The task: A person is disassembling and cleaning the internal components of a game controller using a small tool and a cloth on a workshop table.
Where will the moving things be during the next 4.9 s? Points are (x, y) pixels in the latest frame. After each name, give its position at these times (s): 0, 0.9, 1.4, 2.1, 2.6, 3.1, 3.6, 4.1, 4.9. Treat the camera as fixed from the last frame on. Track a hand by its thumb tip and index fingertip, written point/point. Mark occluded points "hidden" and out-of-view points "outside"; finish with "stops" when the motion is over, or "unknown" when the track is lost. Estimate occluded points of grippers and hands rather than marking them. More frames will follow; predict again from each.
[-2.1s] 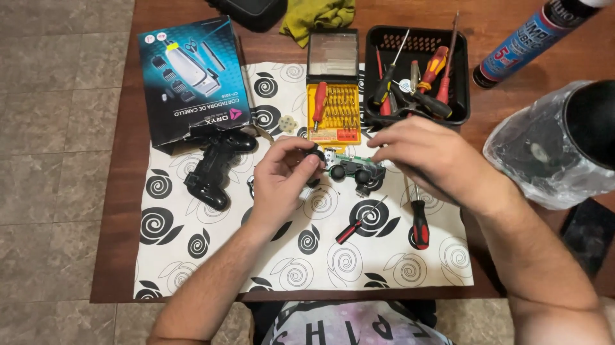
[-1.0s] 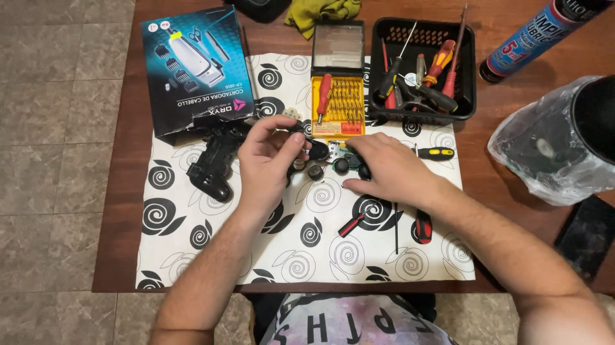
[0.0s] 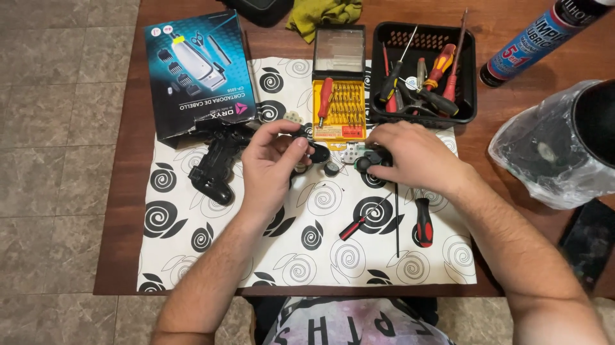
yellow-green cleaning cloth: (322, 14) (322, 14) (322, 14) (322, 14) outside outside (378, 91) (430, 179) (398, 182)
green controller circuit board with thumbsticks: (362, 157) hidden hidden (378, 139) stops
small black rubber button pad: (304, 134) (320, 148) (320, 146) (324, 154) (323, 152) (319, 151) (312, 139) (329, 137) (347, 155)
left hand: (302, 143)/(298, 130) (322, 156)/(320, 144) (321, 156)/(320, 144) (325, 163)/(326, 148) (326, 160)/(326, 147) (324, 161)/(323, 144) (316, 148)/(307, 130) (336, 146)/(329, 123) (349, 166)/(344, 142)
right hand: (373, 172)/(368, 145) (337, 137)/(340, 138) (338, 117)/(338, 121) (315, 40)/(309, 25) (310, 24)/(309, 14) (302, 19)/outside (383, 89)/(382, 86) (436, 131)/(440, 130) (366, 154)/(358, 151)

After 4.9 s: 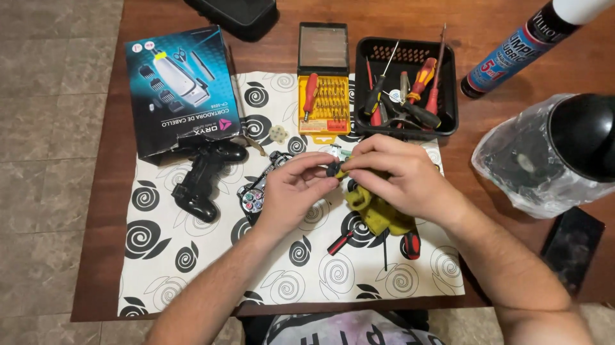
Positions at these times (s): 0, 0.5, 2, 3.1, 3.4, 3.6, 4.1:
yellow-green cleaning cloth: (379, 208) (379, 205) (370, 210) (465, 145) (411, 179) (401, 183) (416, 175)
left hand: (335, 181)/(330, 157) (340, 189)/(335, 164) (340, 183)/(337, 169) (332, 188)/(329, 157) (332, 184)/(326, 156) stops
right hand: (351, 170)/(343, 167) (346, 167)/(341, 159) (343, 170)/(356, 163) (504, 96)/(548, 60) (398, 133)/(390, 130) (359, 151)/(353, 152) (336, 172)/(330, 170)

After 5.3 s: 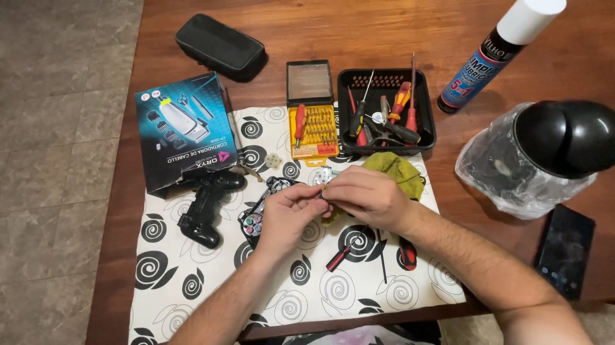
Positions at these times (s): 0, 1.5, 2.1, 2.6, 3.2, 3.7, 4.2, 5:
yellow-green cleaning cloth: (387, 174) (386, 174) (361, 198) (375, 194) (369, 186) (381, 177) (372, 188) (386, 191)
small black rubber button pad: (322, 195) (323, 197) (319, 191) (325, 187) (336, 194) (337, 198) hidden hidden
left hand: (328, 204)/(323, 188) (328, 208)/(323, 191) (320, 203)/(315, 180) (325, 200)/(320, 176) (337, 208)/(333, 185) (340, 209)/(335, 186) (341, 204)/(333, 197) (371, 154)/(376, 158)
right hand: (328, 197)/(320, 196) (325, 195)/(321, 193) (340, 170)/(337, 170) (367, 159)/(361, 162) (356, 197)/(354, 192) (351, 207)/(353, 197) (362, 193)/(354, 190) (385, 166)/(389, 158)

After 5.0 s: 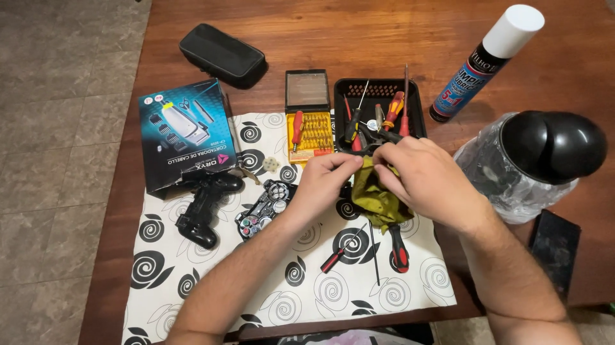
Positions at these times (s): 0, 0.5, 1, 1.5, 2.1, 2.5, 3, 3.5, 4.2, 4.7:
yellow-green cleaning cloth: (379, 193) (375, 194) (373, 196) (377, 196) (358, 193) (357, 190) (353, 199) (351, 205) (352, 208) (353, 212)
small black rubber button pad: hidden hidden (326, 186) (310, 182) (302, 179) (317, 184) (324, 182) hidden hidden hidden
left hand: (364, 157)/(369, 161) (357, 161)/(365, 166) (345, 176)/(352, 182) (317, 189)/(326, 177) (307, 185)/(312, 171) (322, 189)/(318, 176) (322, 186)/(319, 176) (324, 189)/(320, 176) (322, 189)/(319, 177) (322, 188)/(325, 183)
right hand: (377, 169)/(382, 162) (368, 166)/(365, 155) (371, 175)/(369, 174) (362, 161)/(371, 162) (341, 164)/(344, 168) (343, 155)/(342, 160) (337, 168)/(329, 174) (325, 185)/(322, 181) (330, 181)/(329, 181) (331, 189)/(329, 181)

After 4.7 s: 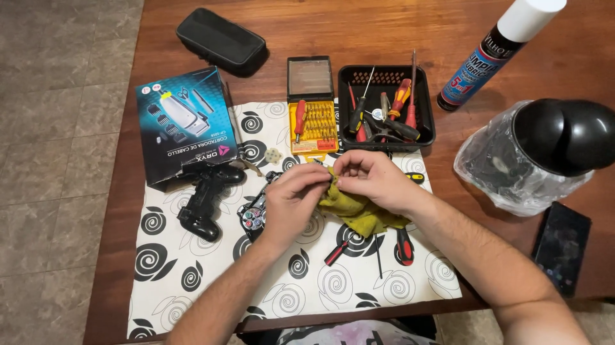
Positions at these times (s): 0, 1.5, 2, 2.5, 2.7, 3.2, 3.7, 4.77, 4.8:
right hand: (336, 181)/(334, 173) (337, 175)/(332, 173) (336, 170)/(333, 171) (336, 168)/(331, 171) (335, 175)/(334, 175) (341, 170)/(335, 175) (342, 168)/(337, 173) (337, 174)/(334, 165) (337, 176)/(333, 165)

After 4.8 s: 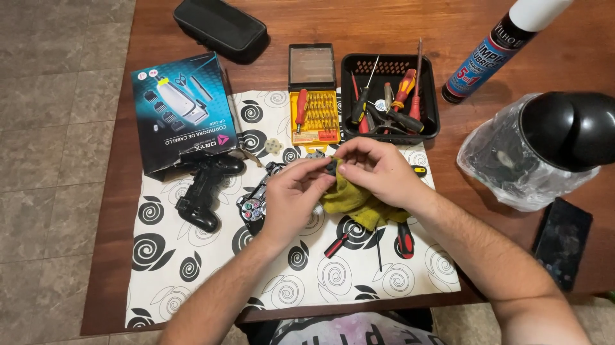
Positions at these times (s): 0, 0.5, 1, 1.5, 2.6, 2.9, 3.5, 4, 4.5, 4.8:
right hand: (339, 168)/(335, 157) (334, 160)/(332, 162) (335, 161)/(334, 167) (337, 161)/(337, 165) (345, 152)/(341, 150) (339, 155)/(337, 155) (333, 165)/(330, 165) (343, 164)/(332, 161) stops

